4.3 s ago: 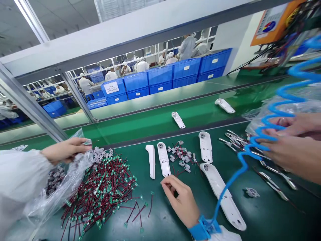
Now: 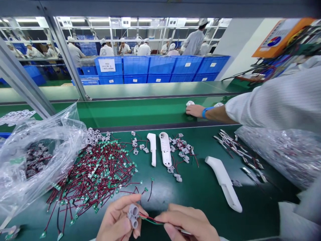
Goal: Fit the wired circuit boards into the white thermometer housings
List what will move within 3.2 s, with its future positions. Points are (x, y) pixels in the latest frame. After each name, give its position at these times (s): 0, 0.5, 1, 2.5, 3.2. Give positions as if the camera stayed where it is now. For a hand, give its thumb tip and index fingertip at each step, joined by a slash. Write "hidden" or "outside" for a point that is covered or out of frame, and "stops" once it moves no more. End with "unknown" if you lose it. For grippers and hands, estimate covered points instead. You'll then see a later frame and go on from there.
grey plastic sensor holder: (133, 216) (141, 223) (137, 226) (141, 237) (151, 232)
small circuit board with red and black wires: hidden hidden (150, 234) hidden (162, 238)
left hand: (129, 218)/(138, 198) (138, 231)/(143, 209) (132, 221)/(143, 210) (139, 232)/(143, 224) outside/(147, 224)

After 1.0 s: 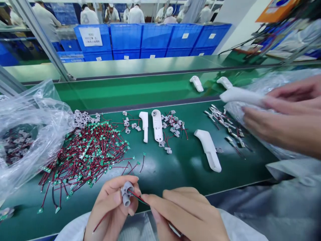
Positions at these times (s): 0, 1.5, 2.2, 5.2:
grey plastic sensor holder: (127, 193) (130, 202) (140, 197) (122, 175)
small circuit board with red and black wires: (139, 198) hidden (151, 201) (126, 173)
left hand: (122, 190)/(134, 179) (127, 198)/(132, 191) (144, 205)/(136, 190) (126, 179)/(122, 172)

